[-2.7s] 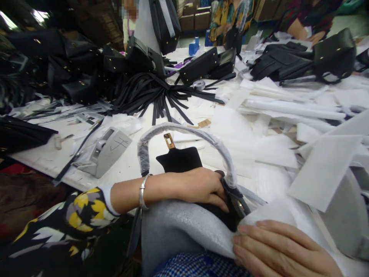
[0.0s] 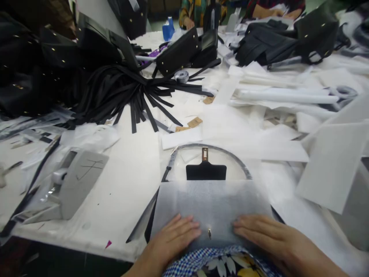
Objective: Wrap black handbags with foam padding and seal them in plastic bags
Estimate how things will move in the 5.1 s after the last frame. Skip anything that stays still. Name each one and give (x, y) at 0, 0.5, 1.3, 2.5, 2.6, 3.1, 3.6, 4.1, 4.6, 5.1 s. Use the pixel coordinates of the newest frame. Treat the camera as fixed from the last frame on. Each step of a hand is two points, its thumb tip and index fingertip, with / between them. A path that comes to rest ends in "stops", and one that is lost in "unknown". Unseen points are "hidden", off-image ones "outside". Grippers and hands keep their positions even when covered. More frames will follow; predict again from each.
black handbag with gold clasp: (208, 208) (205, 204) (205, 208) (208, 210) (209, 213) (210, 220) (207, 227) (206, 237) (205, 224) (206, 232)
thin translucent foam sheet: (210, 213) (206, 212) (207, 215) (209, 218) (212, 221) (217, 233) (214, 244) (203, 253) (199, 237) (197, 236)
left hand: (185, 242)/(197, 233) (202, 210)/(191, 191) (196, 210)/(192, 192) (207, 239)/(205, 206) (207, 254)/(206, 211) (205, 256)/(207, 216) (204, 255)/(205, 219) (206, 273)/(218, 262) (208, 271)/(219, 258) (205, 263)/(215, 250)
right hand: (251, 243)/(229, 229) (219, 208)/(217, 192) (223, 203)/(225, 197) (219, 196)/(222, 196) (218, 196)/(222, 194) (209, 168)/(208, 154) (221, 241)/(203, 239) (217, 243)/(202, 237) (211, 235)/(207, 233) (230, 234)/(220, 227)

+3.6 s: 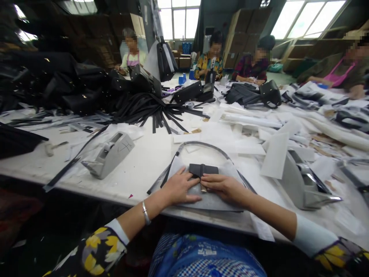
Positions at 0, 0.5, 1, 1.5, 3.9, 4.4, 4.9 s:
thin translucent foam sheet: (208, 194) (200, 191) (198, 185) (196, 188) hidden hidden hidden
rolled white foam padding: hidden hidden hidden hidden (254, 117) (252, 113) (234, 217)
left hand: (201, 200)/(202, 180) (202, 201)/(209, 196) stops
right hand: (212, 188)/(201, 185) (209, 189)/(200, 187) (206, 188)/(203, 188) (217, 179)/(211, 177) (252, 132)/(249, 130) (254, 114)/(254, 111) (277, 217)/(262, 204)

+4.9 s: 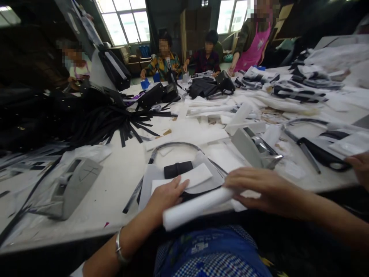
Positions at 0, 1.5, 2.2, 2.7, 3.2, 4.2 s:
black handbag with gold clasp: hidden (180, 178) (176, 178) (174, 175) (170, 174) (167, 174)
thin translucent foam sheet: hidden (177, 186) (171, 186) (168, 185) (165, 184) (160, 184)
flat white foam strip: hidden (182, 183) (175, 182) (169, 180) (167, 178) (162, 176)
right hand: (233, 191)/(220, 184) (224, 200)/(217, 198) (209, 201)/(205, 182) (215, 192)/(206, 177) (246, 166)/(243, 167) (191, 219)/(189, 189)

